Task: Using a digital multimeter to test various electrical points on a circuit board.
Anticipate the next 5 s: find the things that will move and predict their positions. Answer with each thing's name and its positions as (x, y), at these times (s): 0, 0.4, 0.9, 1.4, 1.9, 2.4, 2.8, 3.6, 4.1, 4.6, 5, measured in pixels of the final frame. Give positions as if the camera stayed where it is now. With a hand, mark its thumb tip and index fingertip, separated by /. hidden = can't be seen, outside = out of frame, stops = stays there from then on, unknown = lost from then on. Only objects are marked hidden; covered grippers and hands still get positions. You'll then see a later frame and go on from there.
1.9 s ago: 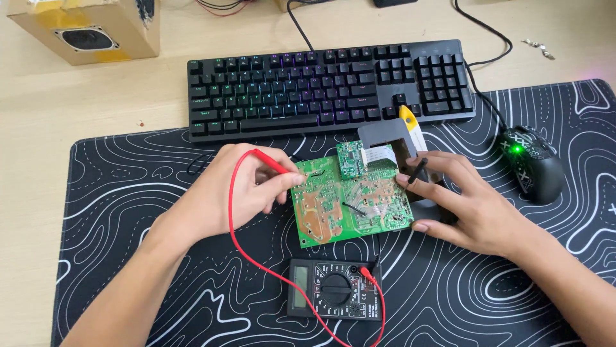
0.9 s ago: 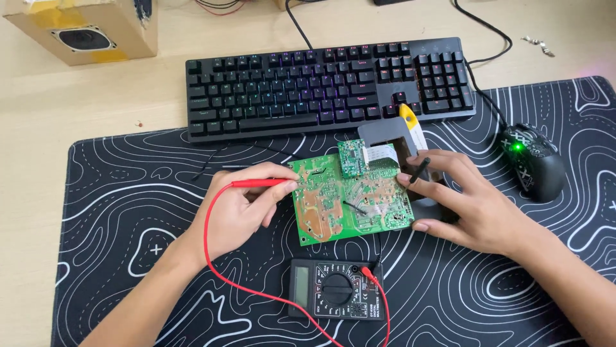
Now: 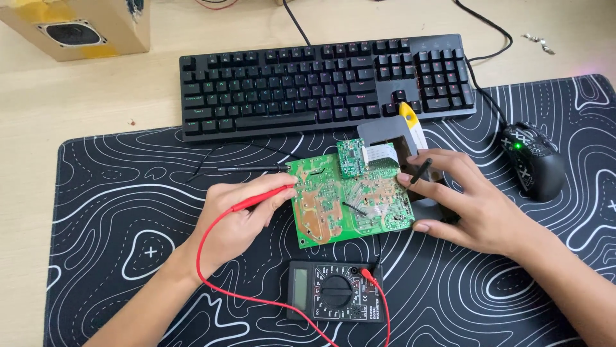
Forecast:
red multimeter probe: (260, 198) (266, 205) (268, 204) (265, 212) (264, 203) (288, 183) (266, 197) (270, 208) (258, 198) (260, 203) (262, 204)
left hand: (287, 198)/(293, 182) (290, 201)/(293, 183) (294, 200)/(294, 184) (298, 193)/(285, 202) (298, 188)/(287, 201) (302, 182)/(265, 201) (301, 186)/(284, 202) (296, 191)/(292, 195) (294, 187)/(287, 192) (296, 187)/(292, 187) (295, 189)/(298, 188)

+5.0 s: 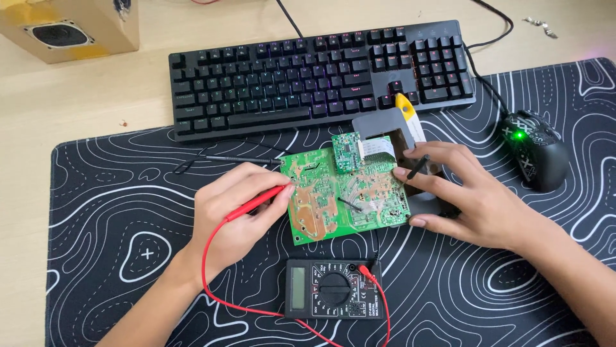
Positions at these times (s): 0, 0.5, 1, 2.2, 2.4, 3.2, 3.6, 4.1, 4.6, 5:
red multimeter probe: (255, 202) (256, 198) (253, 199) (241, 203) (241, 204) (242, 202) (241, 205) (241, 205) (244, 216) (259, 223)
left hand: (288, 187)/(291, 185) (287, 193)/(290, 195) (281, 191)/(288, 195) (280, 178)/(262, 224) (280, 179)/(264, 225) (280, 177)/(252, 220) (281, 179)/(252, 220) (281, 179)/(266, 215) (286, 187)/(279, 200) (298, 209)/(293, 205)

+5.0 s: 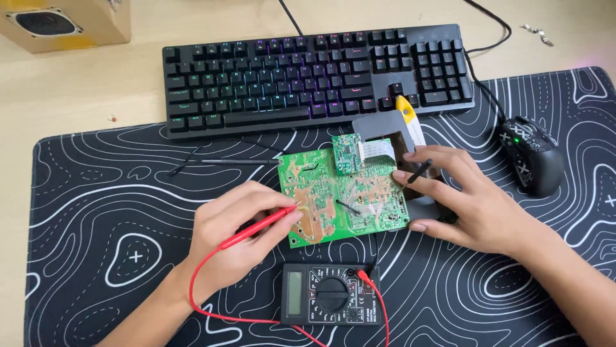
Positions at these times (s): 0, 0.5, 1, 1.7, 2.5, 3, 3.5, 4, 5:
left hand: (297, 213)/(292, 209) (288, 215)/(289, 206) (283, 211)/(289, 203) (283, 210)/(293, 198) (283, 211)/(293, 197) (281, 211)/(293, 196) (282, 212)/(293, 196) stops

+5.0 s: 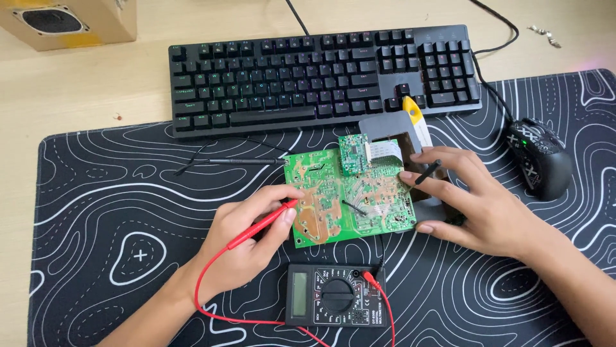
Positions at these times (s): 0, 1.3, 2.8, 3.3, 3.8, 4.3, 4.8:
red multimeter probe: (261, 225) (267, 230) (264, 223) (255, 221) (252, 216) (250, 217) (249, 211)
left hand: (290, 215)/(302, 199) (295, 218)/(304, 201) (292, 213)/(306, 193) (286, 206)/(298, 195) (285, 200)/(295, 188) (285, 198)/(293, 186) (286, 196)/(291, 183)

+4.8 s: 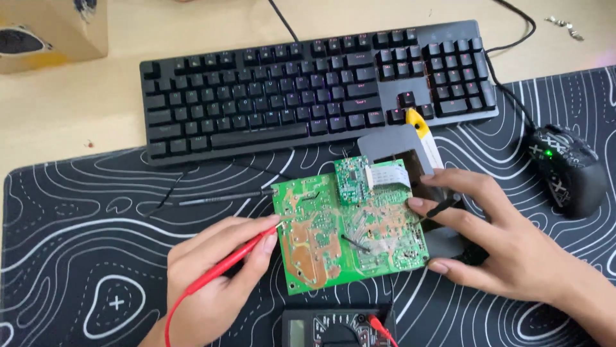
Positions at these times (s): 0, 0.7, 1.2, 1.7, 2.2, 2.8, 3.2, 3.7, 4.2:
red multimeter probe: (228, 262) (226, 267) (227, 286) (228, 270) (230, 275) (223, 263) (237, 280) (219, 264) (223, 261)
black multimeter probe: (442, 206) (442, 210) (436, 209) (429, 212) (429, 207) (426, 202) stops
left hand: (272, 239)/(277, 224) (269, 247)/(265, 236) (276, 254)/(268, 270) (267, 244)/(250, 282) (270, 240)/(264, 283) (263, 228)/(263, 273) (282, 244)/(266, 290) (260, 223)/(256, 273) (263, 222)/(258, 270)
right hand: (435, 270)/(416, 209) (434, 270)/(415, 210) (433, 268)/(414, 207) (432, 273)/(415, 210) (429, 272)/(413, 216) (424, 269)/(411, 217) stops

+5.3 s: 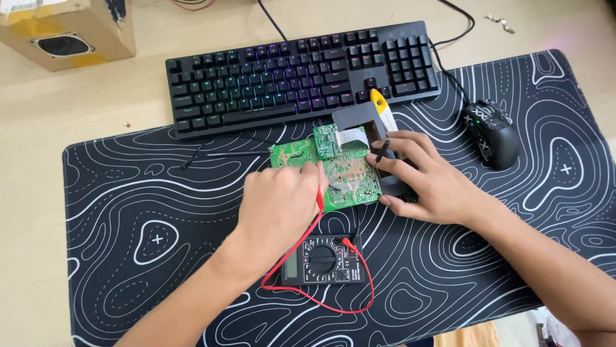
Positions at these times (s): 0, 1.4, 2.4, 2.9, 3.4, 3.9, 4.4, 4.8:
red multimeter probe: (320, 198) (346, 210) (320, 209) (320, 209) (319, 209) (312, 213) (311, 217) (309, 220)
left hand: (316, 172)/(304, 191) (357, 180)/(347, 189) (335, 179)/(320, 191) (331, 178)/(316, 193) (330, 178)/(316, 193) (326, 184)/(311, 199) (322, 188)/(312, 200) (320, 190)/(312, 197)

